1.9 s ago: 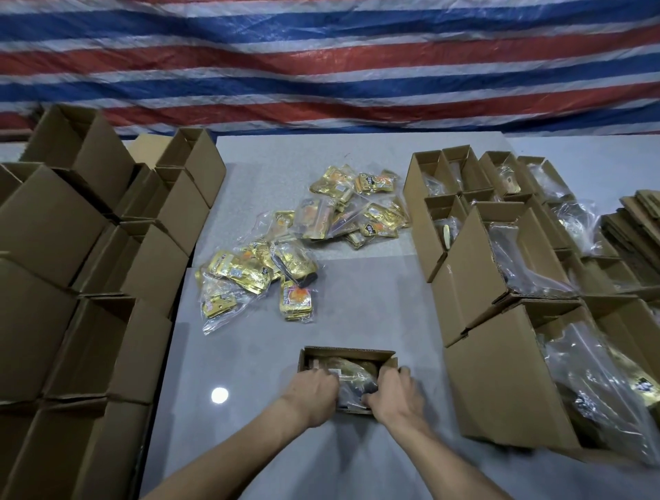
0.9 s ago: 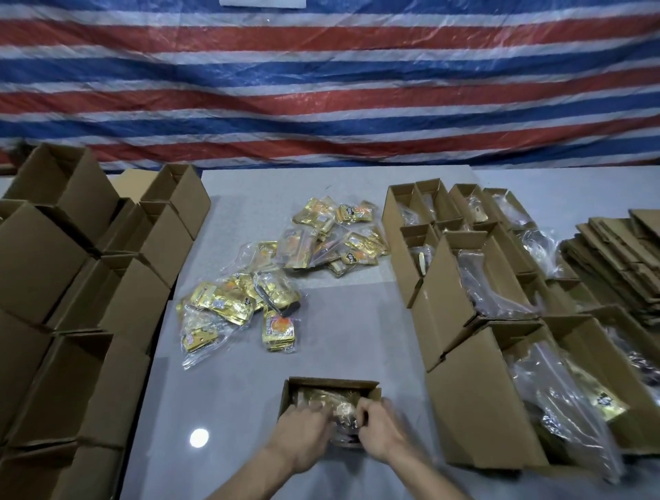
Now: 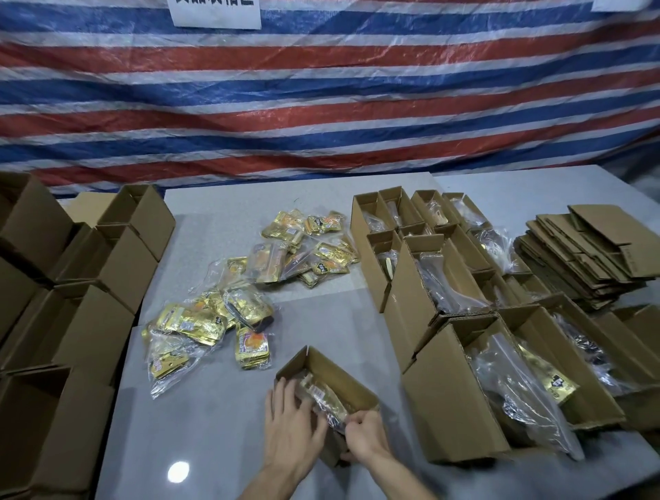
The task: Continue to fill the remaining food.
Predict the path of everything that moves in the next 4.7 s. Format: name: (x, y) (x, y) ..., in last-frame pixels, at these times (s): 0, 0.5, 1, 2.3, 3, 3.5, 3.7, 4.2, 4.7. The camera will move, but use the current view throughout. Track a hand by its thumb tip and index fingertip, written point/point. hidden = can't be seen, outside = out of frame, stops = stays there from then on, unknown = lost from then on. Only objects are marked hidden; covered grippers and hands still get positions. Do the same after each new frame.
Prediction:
small cardboard box: (327, 402) (338, 389) (372, 404) (396, 413) stops
small cardboard box: outside outside outside outside outside outside outside outside (275, 461)
clear bag of gold snack packets: (323, 400) (332, 386) (371, 398) hidden (404, 410) stops
left hand: (320, 426)/(313, 424) (340, 413)/(317, 388) (376, 424)/(363, 393) (324, 409)/(329, 421) outside outside outside outside/(233, 477) outside
right hand: (351, 428)/(341, 427) (349, 430)/(341, 421) (382, 423)/(381, 436) (359, 394)/(359, 411) (262, 403)/(267, 429) (280, 404)/(284, 429) (285, 405)/(288, 429) (288, 404)/(296, 402) (348, 435)/(350, 409)

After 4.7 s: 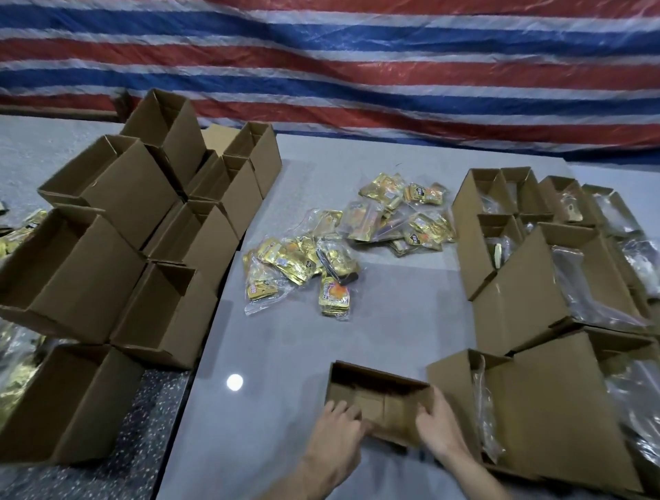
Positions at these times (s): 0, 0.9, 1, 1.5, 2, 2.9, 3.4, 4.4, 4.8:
small cardboard box: (379, 403) (382, 334) (381, 329) (375, 326) (370, 330) (368, 350) (362, 394) (359, 407) (358, 401)
clear bag of gold snack packets: (287, 260) (287, 260) (285, 258) (287, 285) (289, 307) (291, 297) (321, 338) (365, 390) (364, 392)
left hand: (357, 477)/(371, 452) (306, 287)/(301, 278) (292, 289)/(290, 272) (284, 286)/(282, 267) (268, 291)/(242, 291) (296, 290)/(295, 296) (327, 334)/(298, 332) (342, 388)/(351, 386) (346, 382)/(358, 379)
right hand: (420, 407)/(425, 385) (418, 358)/(411, 337) (416, 356)/(410, 334) (413, 359)/(405, 334) (412, 363)/(401, 335) (407, 372)/(398, 343) (399, 399)/(391, 370) (388, 380)/(382, 374) (389, 379)/(383, 376)

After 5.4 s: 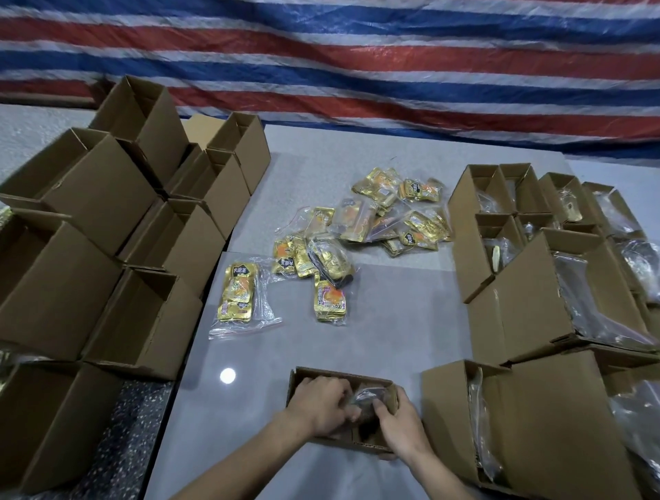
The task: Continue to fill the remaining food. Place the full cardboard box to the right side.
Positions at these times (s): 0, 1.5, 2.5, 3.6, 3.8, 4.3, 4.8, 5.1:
clear bag of gold snack packets: (363, 404) (345, 425) stops
clear bag of gold snack packets: (240, 296) (240, 296) (267, 323) (329, 336) (356, 370) (366, 409) (359, 419) (357, 420)
left hand: (356, 406)/(346, 396) (252, 345)/(240, 327) (271, 335)/(272, 344) (302, 329)/(320, 337) (323, 355)/(342, 358) (341, 385)/(351, 392) (343, 403)/(345, 411) (345, 408)/(346, 418)
right hand: (375, 399)/(376, 391) (379, 391)/(377, 384) (381, 397)/(375, 390) (375, 447)/(379, 395) (377, 448)/(378, 399) (387, 451)/(378, 404) (390, 441)/(374, 405) (392, 444)/(375, 405)

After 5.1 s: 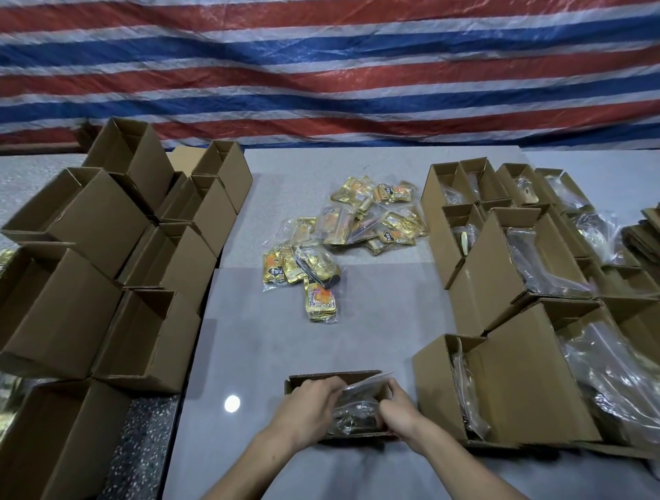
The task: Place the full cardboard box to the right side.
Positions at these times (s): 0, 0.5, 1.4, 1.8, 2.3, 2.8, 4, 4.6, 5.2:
small cardboard box: (339, 406) (337, 403) (336, 396) (336, 398) (339, 384) (358, 344) (446, 298) stops
clear bag of gold snack packets: (353, 398) (358, 398) (353, 393) (350, 394) (344, 385) (355, 342) (445, 295) stops
left hand: (338, 385)/(341, 395) (354, 395)/(357, 387) (365, 406)/(362, 378) (357, 419)/(340, 419) (351, 411)/(342, 400) (360, 364)/(346, 353) (432, 307)/(426, 292) (401, 293)/(400, 297) (178, 349)/(174, 335)
right hand: (388, 419)/(370, 388) (389, 421)/(369, 396) (358, 394)/(366, 379) (368, 389)/(368, 390) (377, 401)/(372, 389) (367, 370)/(374, 368) (392, 360)/(387, 362) (395, 351)/(387, 349) (356, 318)/(347, 320)

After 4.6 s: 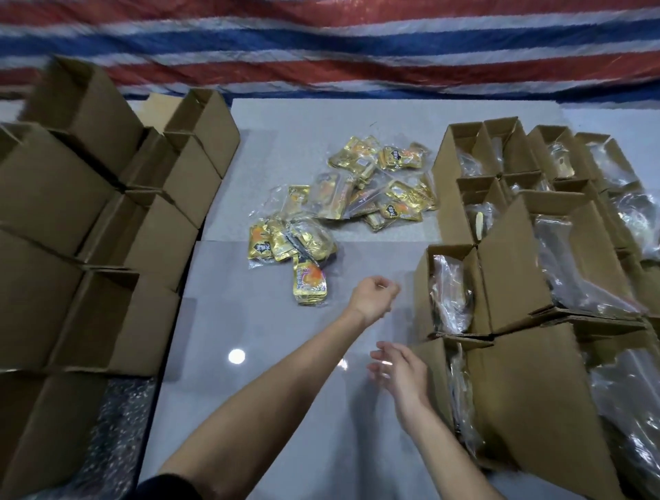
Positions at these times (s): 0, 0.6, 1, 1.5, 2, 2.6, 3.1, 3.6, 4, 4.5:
small cardboard box: (113, 322) (113, 322) (125, 334) (196, 340) (307, 363) (346, 384) (344, 377) (339, 386) (333, 390) (331, 395)
clear bag of gold snack packets: (309, 281) (309, 281) (309, 281) (309, 281) (309, 281) (309, 281) (309, 281) (312, 279) (296, 316) (304, 318)
left hand: (395, 287)/(395, 290) (140, 341)/(135, 325) (127, 362)/(142, 344) (178, 374)/(204, 357) (277, 406)/(318, 378) (308, 417)/(348, 407) (280, 310)/(289, 309) (291, 297)/(290, 291) (269, 314)/(270, 320) (303, 309)/(302, 304)
right hand: (384, 351)/(375, 349) (340, 316)/(329, 319) (343, 314)/(331, 317) (349, 345)/(337, 347) (348, 375)/(357, 375) (381, 396)/(385, 373) (385, 388)/(386, 367) (383, 384)/(382, 361) (380, 378)/(376, 350) (380, 381)/(368, 354)

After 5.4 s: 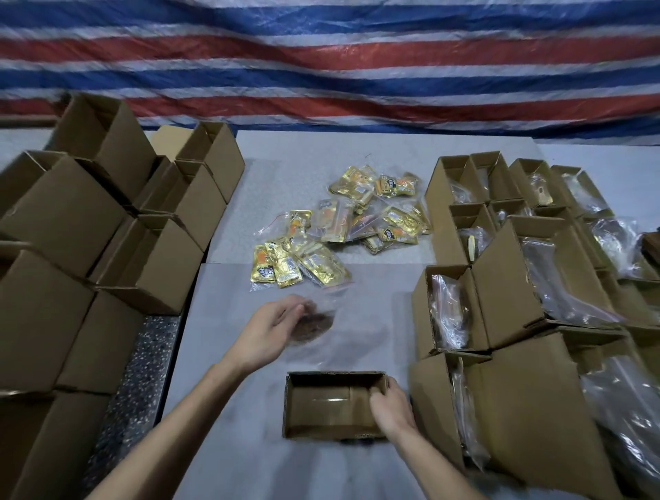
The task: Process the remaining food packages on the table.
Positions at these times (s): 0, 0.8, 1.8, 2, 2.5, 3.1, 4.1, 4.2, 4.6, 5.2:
small cardboard box: (336, 405) (327, 400) (332, 400) (332, 399) (330, 399) (330, 398) (331, 368) (331, 368) (331, 371) (334, 399)
clear bag of gold snack packets: (315, 323) (345, 367) (347, 392) (344, 388) (343, 409) (345, 406) (331, 376) stops
clear bag of gold snack packets: (320, 265) (320, 265) (320, 265) (320, 265) (320, 265) (320, 265) (323, 263) (323, 264) (323, 299) (317, 329)
left hand: (299, 305)/(315, 312) (311, 332)/(322, 346) (311, 370)/(326, 370) (299, 377)/(313, 361) (341, 409)/(338, 405) (330, 387)/(323, 377) (331, 266)/(323, 282) (326, 274)/(327, 283) (308, 332)/(306, 335) (308, 304)/(294, 309)
right hand: (375, 393)/(371, 381) (369, 383)/(372, 390) (371, 393)/(372, 386) (369, 394)/(371, 387) (371, 402)/(371, 390) (375, 397)/(373, 391) (375, 373)/(372, 359) (374, 373)/(373, 359) (376, 376)/(373, 361) (378, 386)/(374, 374)

